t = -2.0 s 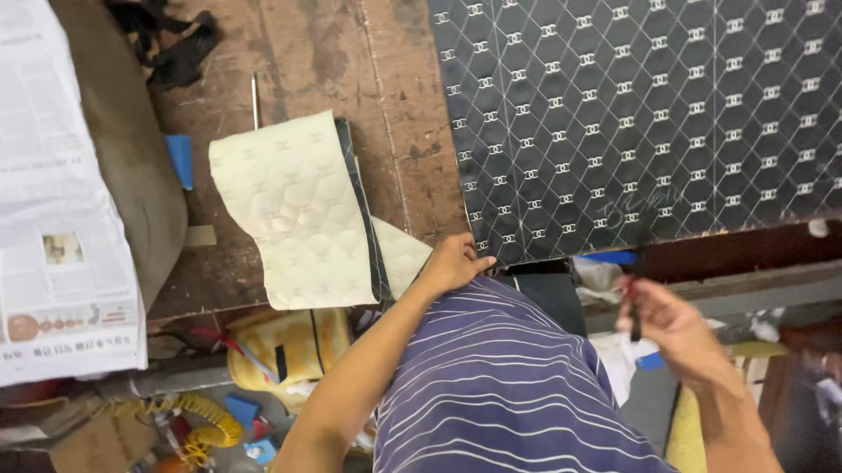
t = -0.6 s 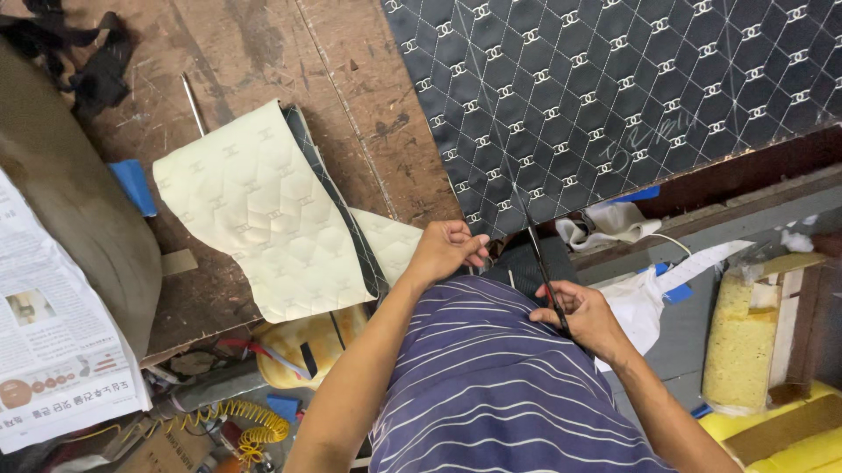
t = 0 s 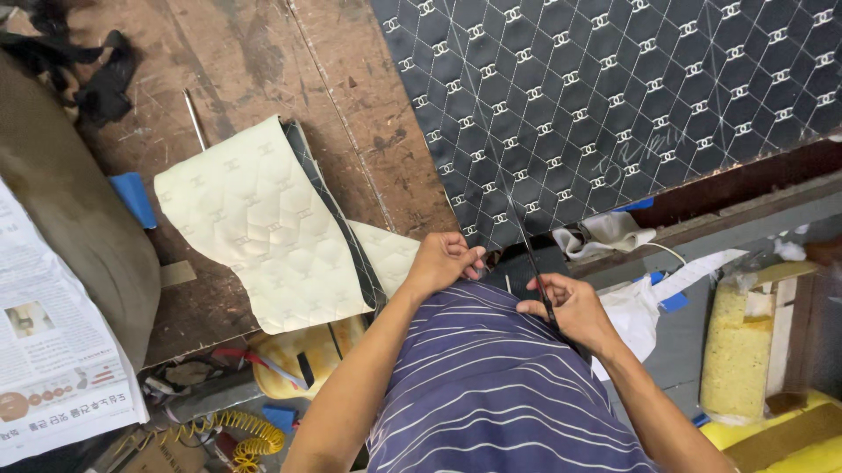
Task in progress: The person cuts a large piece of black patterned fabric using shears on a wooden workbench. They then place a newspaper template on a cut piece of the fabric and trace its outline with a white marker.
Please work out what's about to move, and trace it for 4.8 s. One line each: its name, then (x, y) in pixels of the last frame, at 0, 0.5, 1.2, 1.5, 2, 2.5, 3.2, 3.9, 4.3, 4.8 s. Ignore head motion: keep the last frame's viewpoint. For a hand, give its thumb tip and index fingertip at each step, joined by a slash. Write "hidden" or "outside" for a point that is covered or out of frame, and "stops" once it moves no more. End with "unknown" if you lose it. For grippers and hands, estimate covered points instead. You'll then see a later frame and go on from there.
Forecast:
black shears with red-lined handles: (531, 256) (525, 240) (516, 215) (510, 191) (499, 158) (479, 101) (452, 21) outside outside outside
left hand: (481, 250)/(472, 259) (481, 248)/(472, 258) (479, 247)/(471, 255) (480, 246)/(468, 256) (479, 247)/(471, 254) (476, 242)/(472, 248) (474, 240)/(468, 242) (473, 236)/(462, 239) stops
right hand: (518, 308)/(529, 294) (511, 289)/(522, 278) (501, 256)/(511, 247) (495, 234)/(505, 228) (483, 200)/(495, 195) (462, 142)/(475, 139) (436, 71)/(451, 68) outside outside outside

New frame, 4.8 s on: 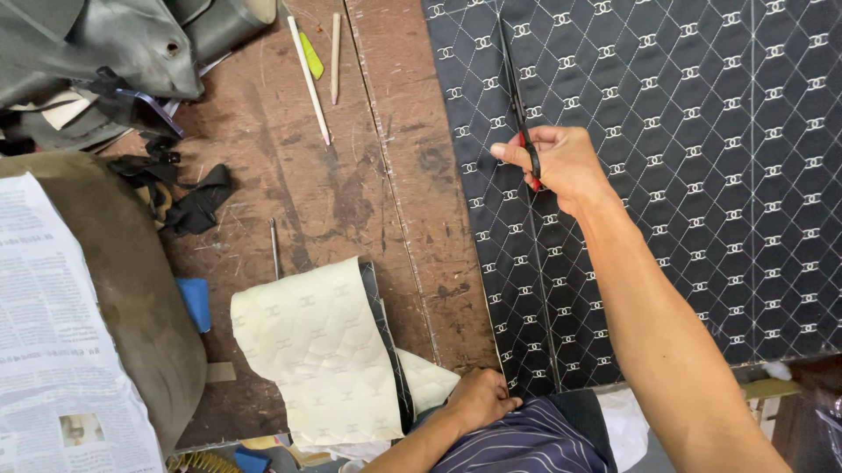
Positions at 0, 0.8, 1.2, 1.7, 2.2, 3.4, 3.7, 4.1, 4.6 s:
black shears with red-lined handles: (518, 108) (519, 99) (541, 127) (788, 412) (830, 445) (800, 425) (799, 425) (788, 417) (803, 413)
left hand: (518, 406)/(504, 402) (519, 405)/(505, 401) (521, 407)/(507, 405) (542, 407)/(524, 400) (775, 416)/(825, 368) (778, 390)/(777, 342) (770, 394)/(769, 343) (769, 394)/(768, 341) (772, 395)/(745, 338)
right hand: (495, 151)/(511, 152) (491, 135)/(509, 137) (505, 152)/(524, 159) (784, 455)/(773, 434) outside outside/(786, 456) outside/(788, 456) outside/(784, 463) (790, 460)/(790, 445)

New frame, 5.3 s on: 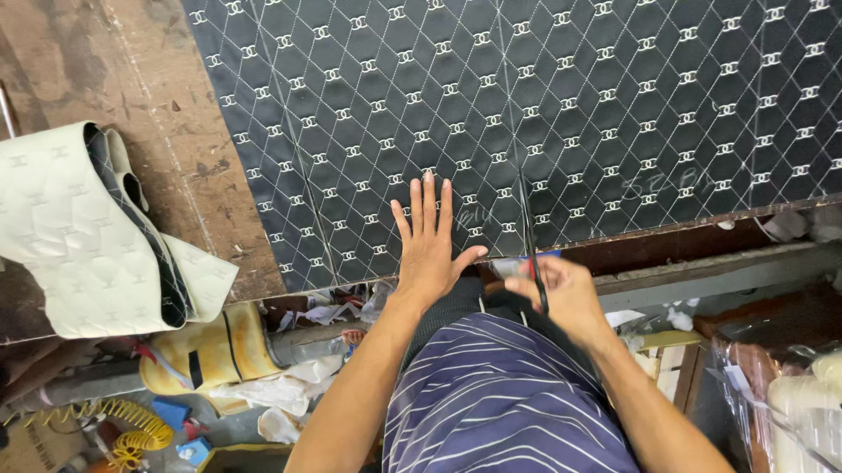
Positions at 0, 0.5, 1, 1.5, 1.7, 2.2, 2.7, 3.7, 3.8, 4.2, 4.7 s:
black shears with red-lined handles: (530, 236) (524, 189) (516, 125) (510, 59) (506, 28) outside outside outside outside outside (584, 37)
left hand: (487, 251)/(443, 183) (485, 248)/(442, 180) (486, 241)/(442, 174) (484, 234)/(440, 171) (483, 232)/(440, 168) (481, 228)/(438, 166) (480, 224)/(438, 164) (480, 219)/(437, 161) (480, 218)/(437, 161) (481, 218)/(436, 158) (489, 223)/(440, 154)
right hand: (509, 284)/(518, 272) (504, 234)/(513, 226) (494, 175)/(508, 173) (486, 109)/(496, 105) (479, 79)/(492, 80) outside outside outside outside outside (563, 95)/(576, 92)

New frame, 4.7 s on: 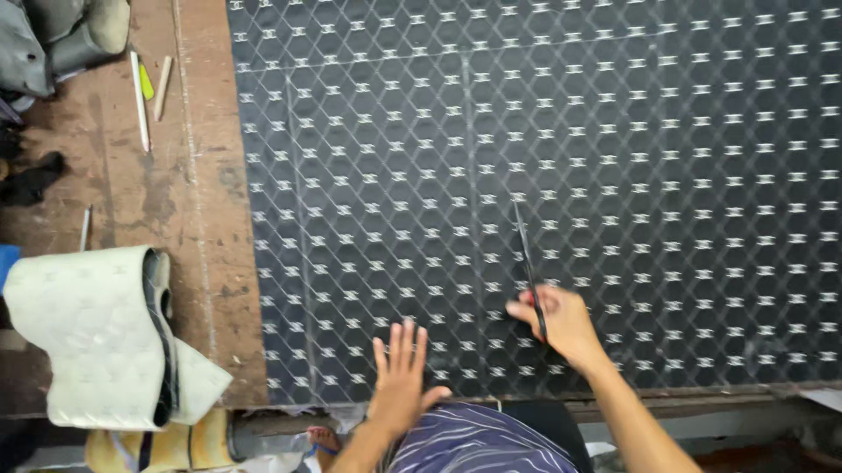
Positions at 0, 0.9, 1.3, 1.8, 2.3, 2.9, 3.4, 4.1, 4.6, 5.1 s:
black shears with red-lined handles: (529, 269) (707, 445) outside (704, 468) (699, 460) (698, 460) (701, 436) (708, 389) (704, 353) (704, 326)
left hand: (450, 390)/(418, 329) (655, 427)/(680, 363) (652, 424)/(675, 368) (692, 430)/(686, 368) (663, 421)/(643, 356) (661, 423)/(642, 355) (661, 421)/(643, 353) (663, 419)/(652, 352) (665, 416)/(653, 349) (665, 408)/(652, 342)
right hand: (511, 308)/(522, 304) outside outside outside outside outside outside/(688, 471) (693, 429)/(692, 419) (688, 391)/(691, 383) (686, 359)/(687, 353)

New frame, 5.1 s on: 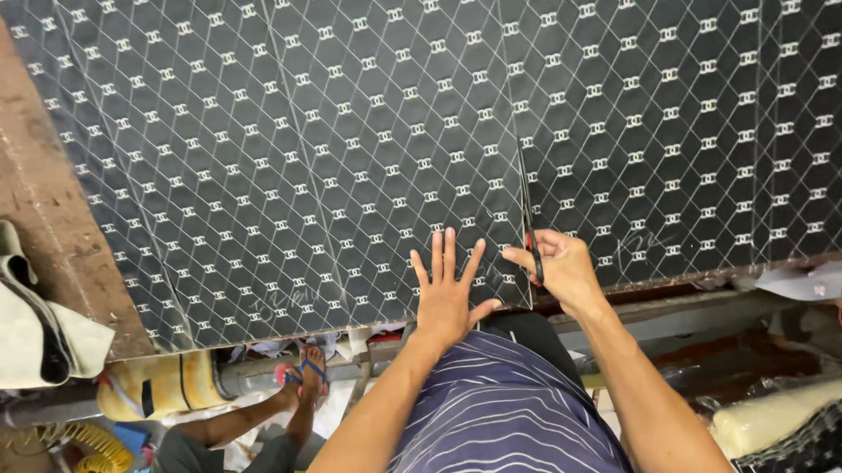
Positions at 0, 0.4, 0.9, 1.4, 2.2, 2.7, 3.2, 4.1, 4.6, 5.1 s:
black shears with red-lined handles: (529, 215) (526, 180) (520, 144) (510, 87) outside outside outside outside outside (769, 328)
left hand: (500, 305)/(481, 240) (499, 301)/(479, 236) (497, 298)/(477, 233) (494, 294)/(475, 233) (490, 289)/(475, 233) (487, 296)/(475, 243) (488, 292)/(475, 234) (486, 292)/(476, 241) (484, 276)/(475, 223) (713, 255)/(707, 199)
right hand: (506, 253)/(517, 247) (502, 216)/(512, 212) (495, 181)/(509, 178) (485, 127)/(497, 128) (470, 25)/(485, 34) outside outside outside outside (760, 373)/(754, 359)

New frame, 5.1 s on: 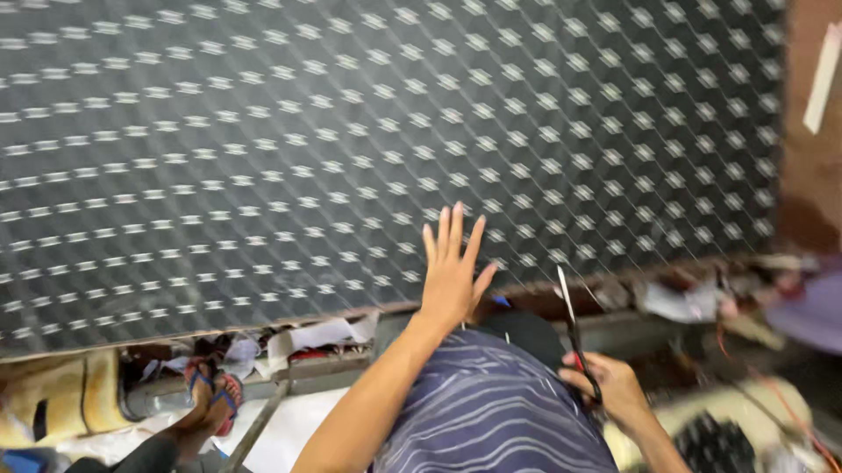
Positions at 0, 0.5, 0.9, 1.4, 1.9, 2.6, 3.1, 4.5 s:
black shears with red-lined handles: (576, 336) (586, 346) (578, 333) (578, 322) (573, 296) (574, 252) (573, 223) (562, 105)
left hand: (493, 265)/(477, 215) (550, 280)/(533, 215) (552, 284)/(534, 217) (550, 287)/(533, 217) (549, 287)/(532, 215) (549, 283)/(533, 212) (549, 279)/(536, 209) (543, 272)/(562, 223)
right hand: (564, 376)/(566, 365) (579, 390)/(574, 378) (563, 370)/(566, 355) (561, 359)/(567, 347) (554, 330)/(562, 320) (556, 288)/(562, 282) (552, 256)/(561, 254) (541, 139)/(551, 141)

